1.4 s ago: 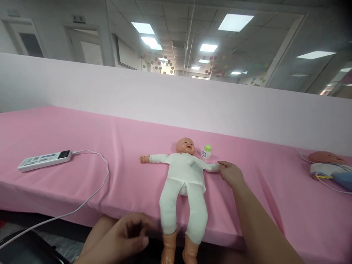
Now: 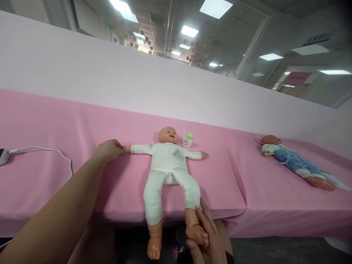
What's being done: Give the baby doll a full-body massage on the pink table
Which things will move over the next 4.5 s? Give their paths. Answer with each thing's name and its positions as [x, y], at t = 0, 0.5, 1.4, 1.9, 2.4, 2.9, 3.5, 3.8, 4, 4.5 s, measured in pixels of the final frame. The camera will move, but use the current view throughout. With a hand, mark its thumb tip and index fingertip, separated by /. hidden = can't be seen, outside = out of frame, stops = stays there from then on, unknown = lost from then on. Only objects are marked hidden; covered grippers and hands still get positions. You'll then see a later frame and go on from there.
left hand: [129, 151]/[121, 148] [131, 151]/[127, 147] [170, 151]/[172, 149] [163, 147]/[164, 141] [138, 136]/[137, 137] [140, 133]/[139, 135] [166, 149]/[168, 143] [167, 155]/[174, 149] [167, 155]/[174, 149] [151, 140]/[150, 137]
right hand: [188, 238]/[199, 210] [192, 218]/[202, 195] [177, 170]/[179, 154] [179, 172]/[181, 157] [193, 227]/[193, 207] [188, 229]/[188, 209] [188, 177]/[191, 160] [180, 167]/[181, 153] [178, 169]/[179, 154] [196, 219]/[196, 197]

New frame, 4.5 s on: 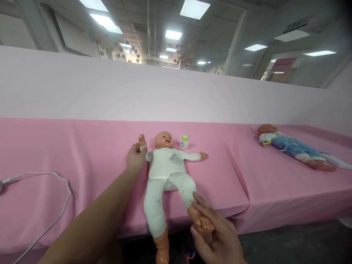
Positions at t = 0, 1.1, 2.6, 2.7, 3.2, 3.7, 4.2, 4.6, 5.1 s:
left hand: [146, 148]/[144, 146] [163, 160]/[166, 151] [144, 150]/[141, 149] [144, 150]/[141, 148] [157, 157]/[163, 148] [159, 161]/[169, 155] [150, 151]/[150, 145] [143, 149]/[140, 148] [148, 150]/[145, 146]
right hand: [197, 226]/[193, 203] [198, 215]/[199, 192] [192, 235]/[189, 215] [193, 236]/[189, 214] [187, 201]/[189, 180] [178, 172]/[180, 159] [191, 207]/[193, 186] [187, 234]/[185, 212] [191, 209]/[190, 189]

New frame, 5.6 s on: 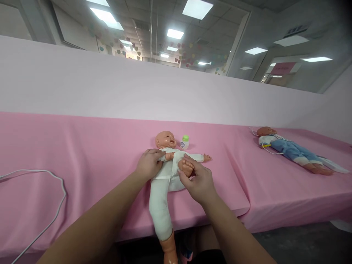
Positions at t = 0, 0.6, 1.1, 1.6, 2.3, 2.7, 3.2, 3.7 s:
left hand: [160, 160]/[168, 154] [147, 150]/[145, 148] [144, 150]/[141, 149] [157, 156]/[160, 147] [159, 160]/[167, 153] [153, 154]/[154, 148] [146, 151]/[145, 150] [158, 160]/[164, 151]
right hand: [181, 171]/[182, 158] [193, 210]/[194, 187] [189, 231]/[186, 214] [195, 214]/[195, 193] [186, 179]/[189, 165] [197, 223]/[197, 202] [192, 243]/[190, 224] [193, 206]/[193, 189]

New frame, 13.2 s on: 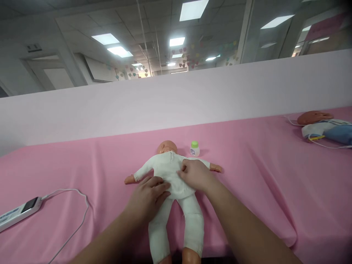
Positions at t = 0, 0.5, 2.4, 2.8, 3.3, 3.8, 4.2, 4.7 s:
baby doll in white outfit: [173, 183] [169, 177] [165, 184] stops
left hand: [165, 191]/[170, 187] [172, 195]/[171, 196] [166, 194]/[172, 175] [167, 183]/[168, 165] [169, 185]/[168, 164] [170, 187]/[166, 163] [170, 186]/[165, 163] [156, 169]/[153, 181]
right hand: [181, 172]/[184, 174] [175, 191]/[183, 197] [173, 187]/[166, 176] [167, 178]/[169, 164] [167, 181]/[170, 162] [166, 177]/[172, 160] [167, 175]/[173, 163] [174, 169]/[184, 165]

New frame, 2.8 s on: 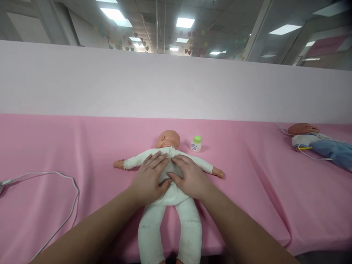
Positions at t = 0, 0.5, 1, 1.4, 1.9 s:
left hand: [168, 178]/[170, 159] [169, 180]/[169, 157] [169, 183]/[167, 156] [170, 181]/[165, 156] [156, 161]/[151, 173]
right hand: [170, 173]/[171, 158] [168, 176]/[171, 155] [167, 172]/[173, 154] [168, 169]/[173, 156] [176, 163]/[185, 159]

